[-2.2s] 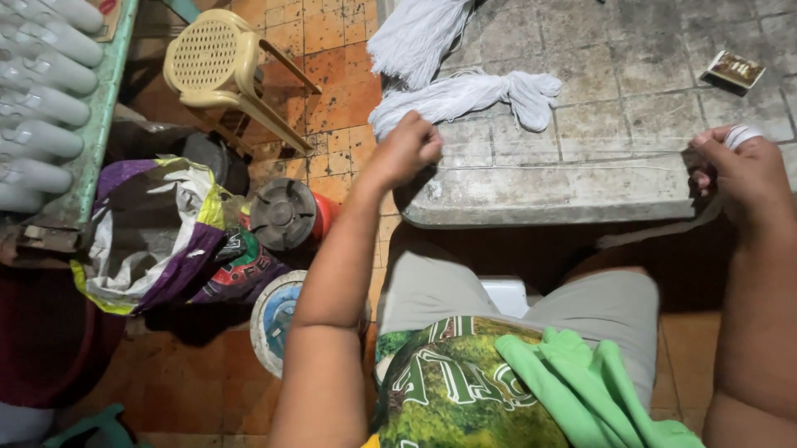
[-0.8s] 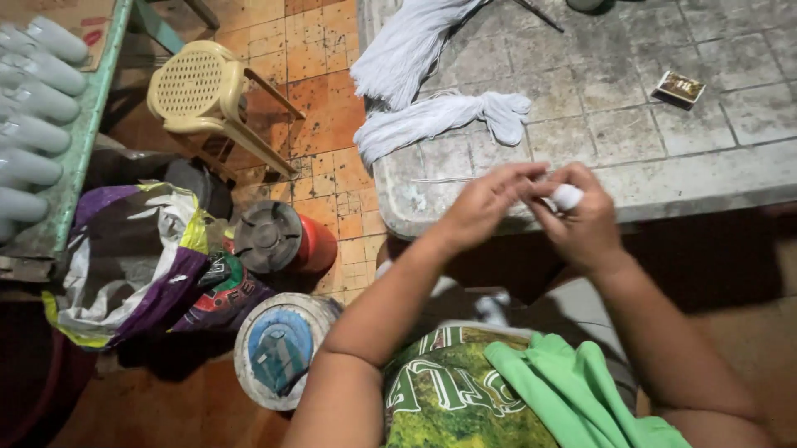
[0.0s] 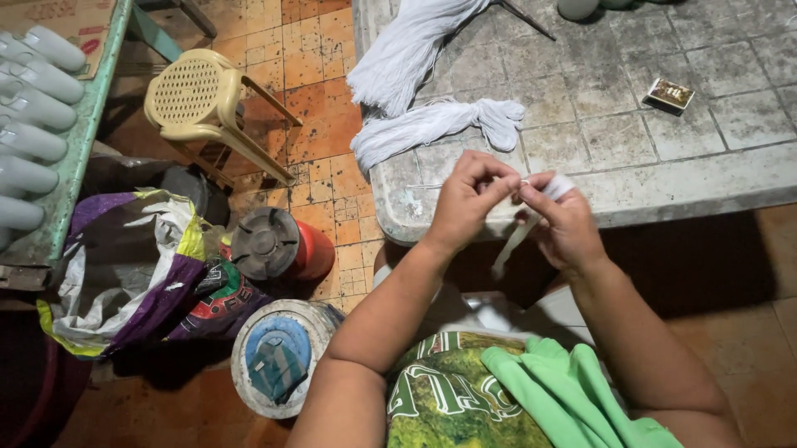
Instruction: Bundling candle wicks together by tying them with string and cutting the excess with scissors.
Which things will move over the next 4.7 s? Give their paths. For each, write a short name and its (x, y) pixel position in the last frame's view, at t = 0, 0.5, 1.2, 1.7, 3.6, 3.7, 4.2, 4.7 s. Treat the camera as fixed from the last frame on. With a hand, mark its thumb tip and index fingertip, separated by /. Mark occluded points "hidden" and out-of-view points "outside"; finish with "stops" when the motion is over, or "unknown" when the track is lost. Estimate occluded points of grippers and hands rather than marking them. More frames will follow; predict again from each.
thin bunch of white wicks: (548, 197) (576, 192) (551, 204) (605, 167) (727, 229) (662, 149) (564, 213) (588, 209)
left hand: (520, 184)/(519, 178) (521, 193)/(521, 186) (516, 183)/(519, 175) (538, 210)/(552, 217) (471, 134)/(475, 120) (519, 139)/(523, 123) (439, 161)/(440, 165) (404, 157)/(405, 160)
right hand: (524, 190)/(521, 189) (532, 186)/(535, 182) (563, 193)/(557, 199) (681, 90)/(645, 60) (785, 113)/(783, 132) (618, 164)/(624, 165) (603, 141)/(605, 143) (623, 138)/(633, 141)

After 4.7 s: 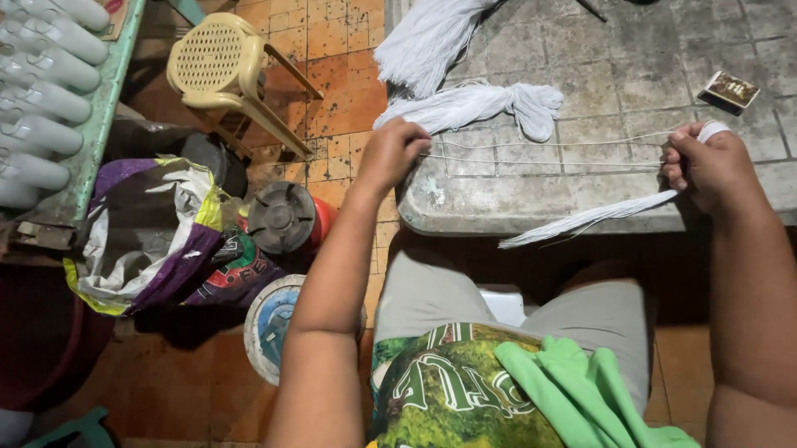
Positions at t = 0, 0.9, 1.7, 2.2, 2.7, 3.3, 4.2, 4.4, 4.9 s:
thin bunch of white wicks: (623, 209) (640, 206) (706, 207) (611, 207) (558, 222) (600, 184) (592, 193) (568, 197) (611, 177)
single white wick strand: (548, 146) (545, 150) (570, 143) (547, 171) (544, 181) (550, 174) (570, 165) (560, 169) hidden
left hand: (431, 142)/(431, 144) (415, 146)/(413, 154) (427, 153)/(408, 146) (576, 186)/(574, 151) (563, 188)/(559, 182) (551, 170)/(551, 167) (566, 166)/(564, 158) (563, 163)/(567, 151) (585, 185)/(595, 199)
right hand: (673, 135)/(683, 139) (683, 133)/(687, 119) (739, 129)/(788, 100) (572, 188)/(600, 147) (546, 183)/(536, 184) (559, 175)/(563, 175) (618, 153)/(608, 164) (539, 230)/(547, 152) (757, 84)/(655, 78)

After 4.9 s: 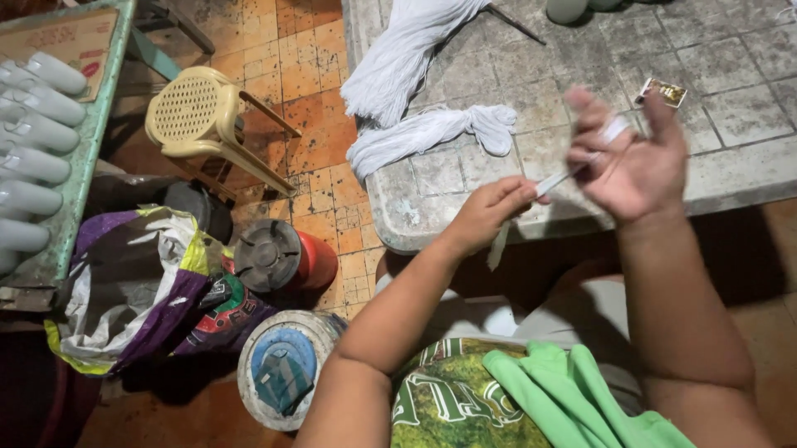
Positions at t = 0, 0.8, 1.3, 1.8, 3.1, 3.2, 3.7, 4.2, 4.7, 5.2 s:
thin bunch of white wicks: (554, 180) (601, 135) (643, 128) (710, 165) (625, 191) (600, 166) (474, 170) (633, 240) (644, 166) (653, 208)
single white wick strand: hidden hidden (513, 102) (608, 135) (523, 162) (487, 172) (547, 164) (521, 163) (504, 166) (530, 163)
left hand: (534, 190)/(546, 202) (461, 130)/(461, 127) (457, 129)/(458, 126) (490, 131)/(497, 127) (411, 168)/(416, 179) (409, 162)/(414, 176) (410, 175)/(411, 179) (405, 168)/(401, 165) (401, 179)/(396, 184) (393, 166)/(395, 163)
right hand: (652, 90)/(575, 92) (493, 108)/(493, 110) (540, 102)/(538, 108) (712, 118)/(691, 148) (635, 124)/(632, 117) (528, 160)/(544, 129) (414, 217)/(420, 130) (638, 147)/(642, 129) (607, 160)/(617, 144) (649, 143)/(649, 138)

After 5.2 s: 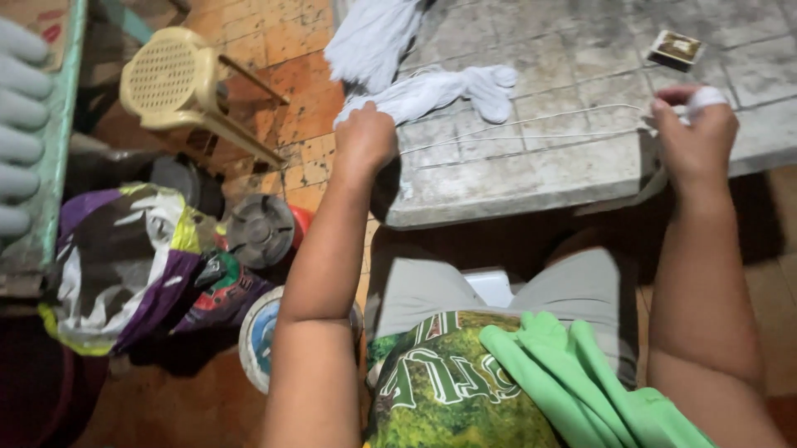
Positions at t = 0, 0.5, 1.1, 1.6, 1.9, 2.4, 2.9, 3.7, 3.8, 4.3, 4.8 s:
thin bunch of white wicks: (660, 174) (665, 177) (691, 153) (590, 159) (589, 170) (529, 189) (587, 137) (534, 179) (575, 175) (659, 168) (633, 170)
single white wick strand: (529, 128) (526, 122) (544, 107) (522, 137) (523, 141) (510, 140) (534, 137) (519, 147) (555, 143) hidden hidden
left hand: (382, 135)/(384, 132) (389, 142)/(388, 133) (390, 148)/(385, 137) (521, 141)/(522, 125) (525, 144)/(525, 135) (528, 140)/(531, 131) (530, 138)/(530, 132) (531, 137)/(530, 126) (539, 153)/(544, 144) (478, 77)/(474, 61) (470, 91)/(467, 85)
right hand: (660, 103)/(660, 97) (637, 108)/(644, 117) (710, 56)/(747, 24) (533, 131)/(575, 86) (536, 140)/(575, 101) (524, 138)/(511, 144) (543, 126)/(544, 126) (540, 160)/(530, 79) (607, 151)/(600, 50) (532, 57)/(535, 52) (496, 63)/(498, 67)

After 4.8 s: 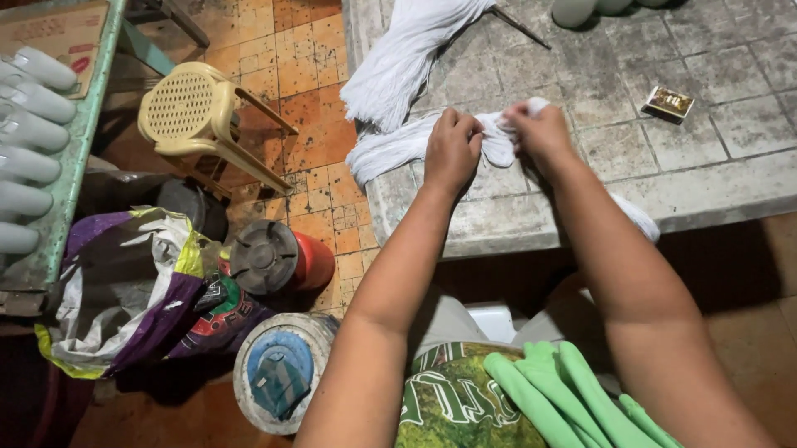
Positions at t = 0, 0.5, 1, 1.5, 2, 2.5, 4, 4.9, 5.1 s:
thin bunch of white wicks: (635, 218) (738, 218) (599, 226) (637, 223) (636, 226) (668, 230) (566, 202) (549, 215) (539, 221)
single white wick strand: hidden (650, 150) (556, 154) (512, 178) (524, 178) (539, 171) (520, 196) (524, 196) (511, 202)
left hand: (480, 138)/(477, 132) (479, 135)/(478, 123) (491, 175)/(496, 181) (393, 189)/(393, 188) (408, 187)/(403, 194) (415, 196)/(404, 192) (517, 197)/(515, 189) (521, 196)/(518, 186) (529, 198)/(530, 190)
right hand: (505, 114)/(507, 117) (691, 122)/(680, 122) (616, 144)/(618, 152) (633, 152)/(644, 156) (636, 153)/(641, 156) (735, 157)/(724, 153) (526, 202)/(527, 201) (573, 176)/(562, 192) (509, 251)/(505, 248)

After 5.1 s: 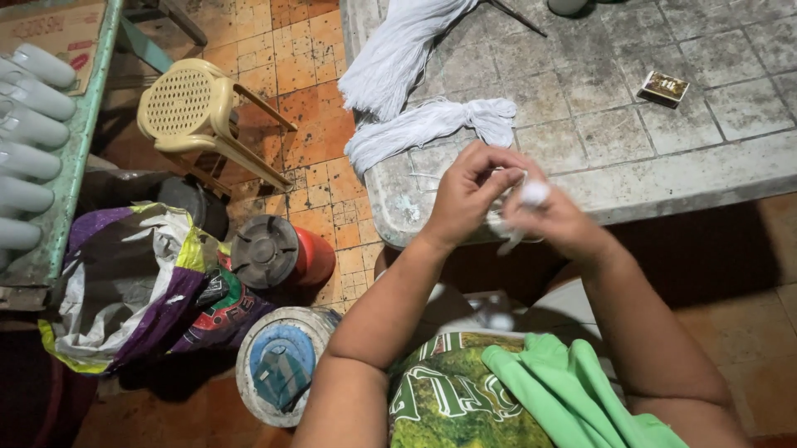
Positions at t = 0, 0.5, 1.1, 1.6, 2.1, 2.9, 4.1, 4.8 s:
thin bunch of white wicks: (532, 195) (615, 193) (599, 166) (573, 215) (719, 207) (564, 193) (656, 208) (704, 192)
knotted hank of white wicks: (433, 122) (428, 120) (424, 122) (421, 121) (416, 126) (433, 119) stops
single white wick strand: hidden hidden (510, 121) (530, 116) (664, 160) (537, 163) (543, 154) (567, 171)
left hand: (521, 171)/(522, 163) (480, 122)/(476, 109) (466, 125)/(474, 111) (468, 120)/(474, 102) (467, 113)/(466, 92) (533, 160)/(529, 152) (417, 177)/(416, 182) (422, 182)/(414, 175)
right hand: (503, 225)/(500, 223) (675, 85)/(756, 37) (513, 124)/(512, 117) (551, 118)/(553, 114) outside (550, 169)/(550, 170) (667, 135)/(678, 135) (726, 121)/(753, 104)

